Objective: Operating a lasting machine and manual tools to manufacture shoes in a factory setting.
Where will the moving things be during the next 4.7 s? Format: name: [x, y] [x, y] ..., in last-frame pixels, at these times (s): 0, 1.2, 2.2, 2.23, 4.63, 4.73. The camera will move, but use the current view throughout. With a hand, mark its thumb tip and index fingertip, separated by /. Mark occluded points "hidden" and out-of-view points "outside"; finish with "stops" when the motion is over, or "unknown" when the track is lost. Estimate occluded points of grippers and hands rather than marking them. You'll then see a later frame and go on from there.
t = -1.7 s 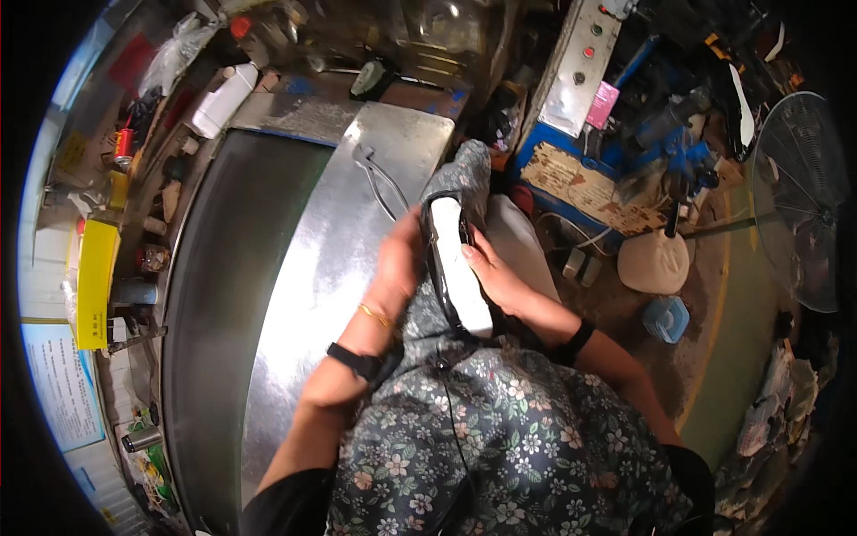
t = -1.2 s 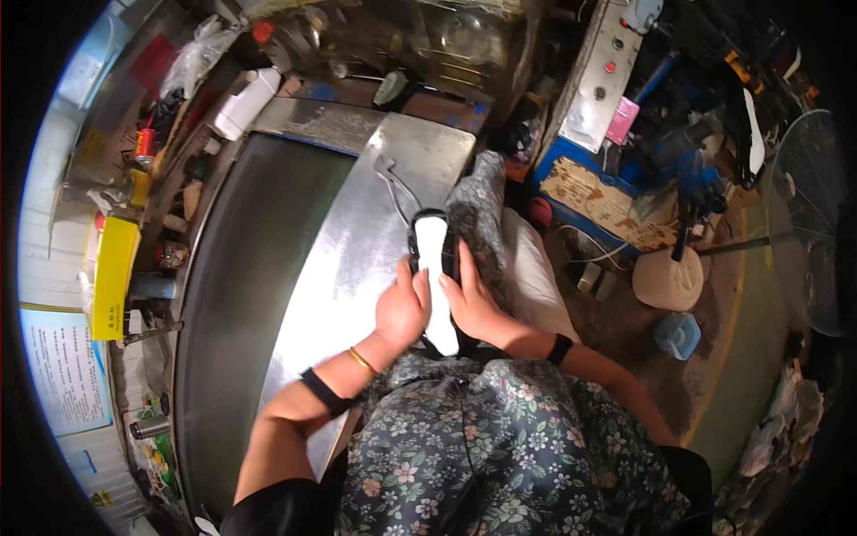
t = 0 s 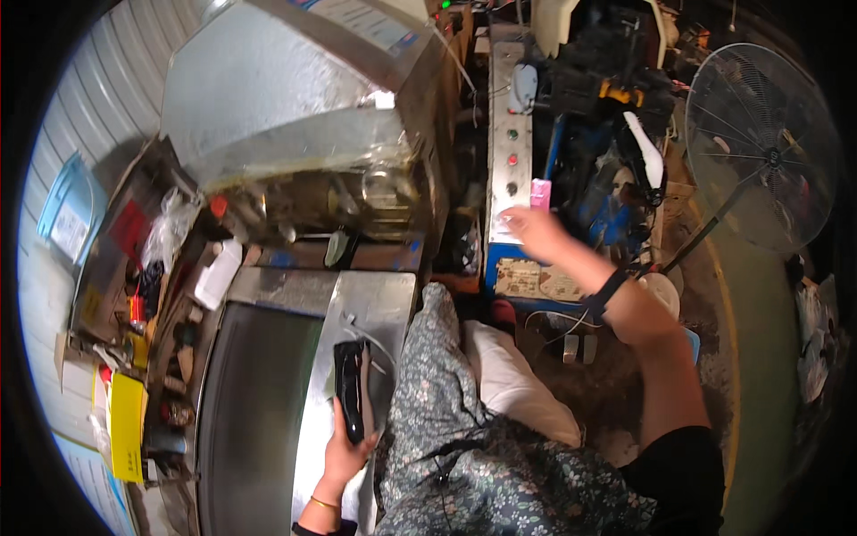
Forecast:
black shoe on a last with white insole: [352, 389] [349, 404] [493, 239] [520, 218] [620, 98] [620, 101]
black shoe on a last with white insole: [641, 151] [454, 428] hidden hidden hidden hidden
left hand: [376, 443]/[347, 404] [418, 415]/[408, 402] [437, 404]/[426, 371] [444, 414]/[439, 381] outside outside
right hand: [507, 225]/[504, 219] [483, 414]/[471, 409] [516, 293]/[513, 243] [542, 270]/[544, 216] [627, 114]/[631, 89] [632, 115]/[640, 95]

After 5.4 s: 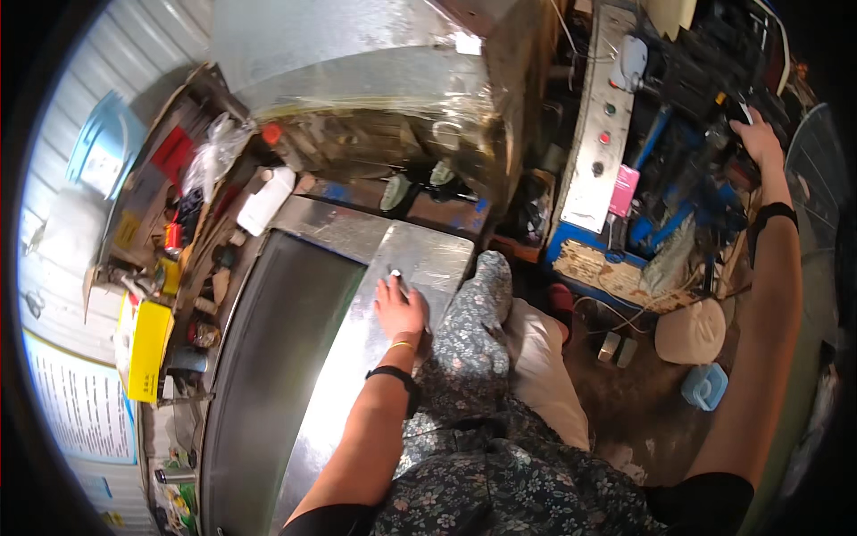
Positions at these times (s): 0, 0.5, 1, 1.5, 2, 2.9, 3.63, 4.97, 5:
black shoe on a last with white insole: [743, 117] [737, 120] [735, 126] [785, 172] [443, 343] [238, 491] [238, 491] hidden hidden
black shoe on a last with white insole: hidden hidden hidden hidden hidden hidden hidden [414, 366] [434, 372]
right hand: [737, 123]/[752, 106] [736, 122]/[750, 104] [733, 130]/[753, 115] [734, 199]/[758, 170] [487, 409]/[494, 326] [358, 261]/[355, 250] [440, 388]/[432, 388] [433, 341]/[446, 290] [449, 336]/[465, 289]

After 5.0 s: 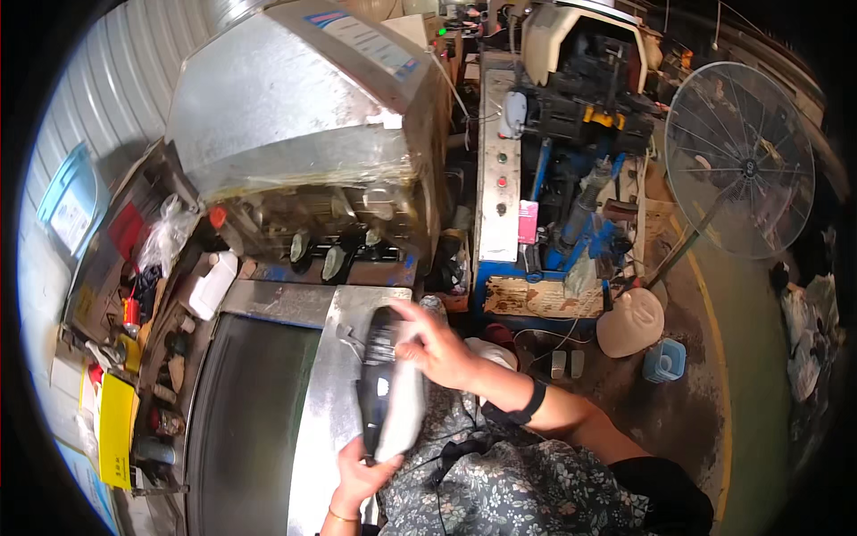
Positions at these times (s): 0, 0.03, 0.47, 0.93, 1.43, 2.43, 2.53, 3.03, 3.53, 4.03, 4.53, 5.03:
black shoe on a last with white insole: [391, 385] [410, 383] [484, 410] [463, 409] [441, 411] [443, 406] [445, 405] [428, 414] [432, 410] [426, 417] [384, 428] [566, 221]
left hand: [396, 461]/[380, 434] [418, 462]/[397, 428] [441, 349]/[466, 355] [454, 387]/[419, 350] [427, 389]/[397, 365] [428, 378]/[411, 360] [429, 378]/[414, 360] [399, 385]/[393, 398] [387, 378]/[406, 375] [390, 353]/[398, 364] [329, 410]/[343, 400] [428, 425]/[431, 418]
right hand: [404, 349]/[404, 306] [416, 340]/[420, 298] [476, 382]/[469, 363] [442, 368]/[432, 355] [432, 396]/[429, 360] [441, 382]/[444, 379] [444, 384]/[449, 375] [427, 396]/[435, 374] [437, 398]/[440, 370] [400, 353]/[410, 355] [423, 468]/[392, 419] [589, 265]/[589, 235]

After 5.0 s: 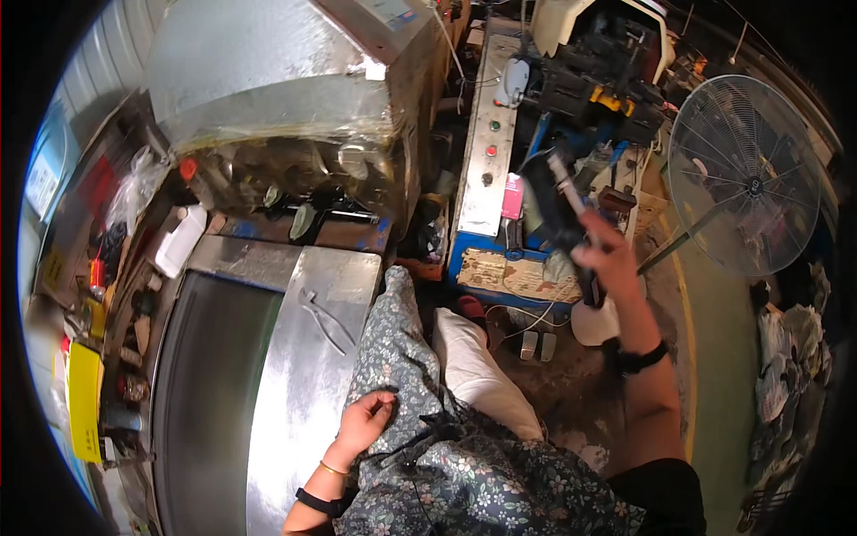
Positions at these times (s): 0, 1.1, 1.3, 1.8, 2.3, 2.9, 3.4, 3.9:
black shoe on a last with white insole: [558, 204] [622, 147] [618, 137] [611, 114] [615, 109] stops
left hand: [388, 405]/[391, 398] outside/[640, 528] outside/[670, 504] [499, 419]/[647, 408] [545, 473]/[620, 439] [532, 489]/[626, 441] [450, 468]/[686, 380] [455, 390]/[458, 384]
right hand: [577, 254]/[581, 222] [607, 178]/[619, 151] [607, 165]/[619, 139] [608, 140]/[616, 115] [612, 132]/[619, 106] [615, 129]/[624, 105] unknown

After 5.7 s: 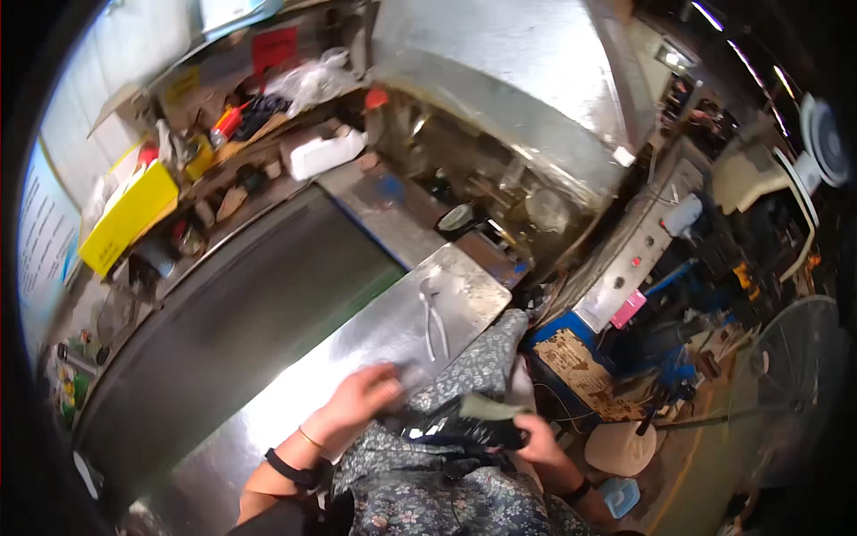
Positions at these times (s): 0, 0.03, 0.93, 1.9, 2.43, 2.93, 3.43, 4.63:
black shoe on a last with white insole: [462, 423] [470, 408] hidden hidden hidden hidden hidden hidden
left hand: [399, 399]/[399, 380] [379, 381]/[377, 366] [285, 392]/[261, 373] [390, 337]/[381, 315] [387, 341]/[376, 318] [381, 348]/[371, 324] [384, 348]/[374, 324] [389, 347]/[379, 323]
right hand: [491, 441]/[493, 411] [495, 438]/[505, 405] [443, 416]/[439, 404] [404, 456]/[406, 444] [426, 448]/[430, 437] [433, 471]/[434, 463] [432, 468]/[434, 457] [646, 399]/[661, 400]

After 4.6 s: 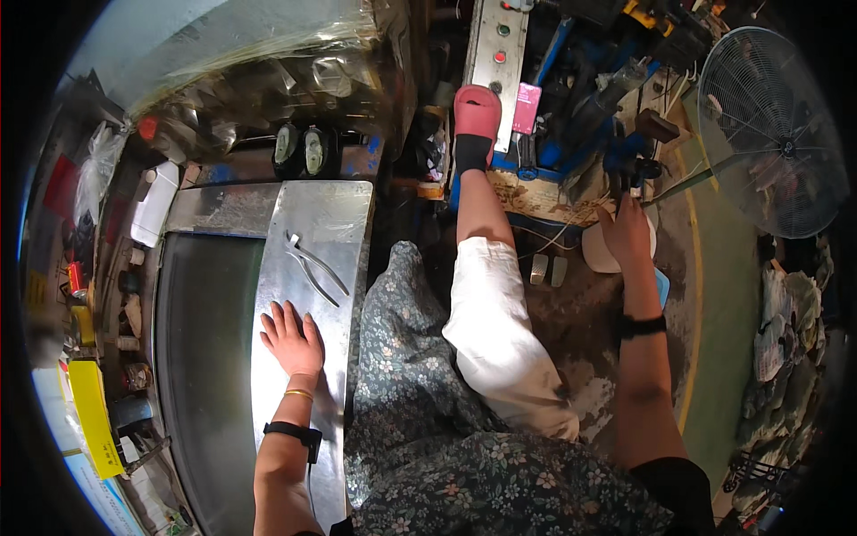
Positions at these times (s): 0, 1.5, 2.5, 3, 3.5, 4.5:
right hand: [602, 203]/[622, 195] [606, 211]/[618, 210] [608, 208]/[620, 206] [612, 211]/[619, 212] [609, 210]/[612, 214] [606, 213]/[610, 214]

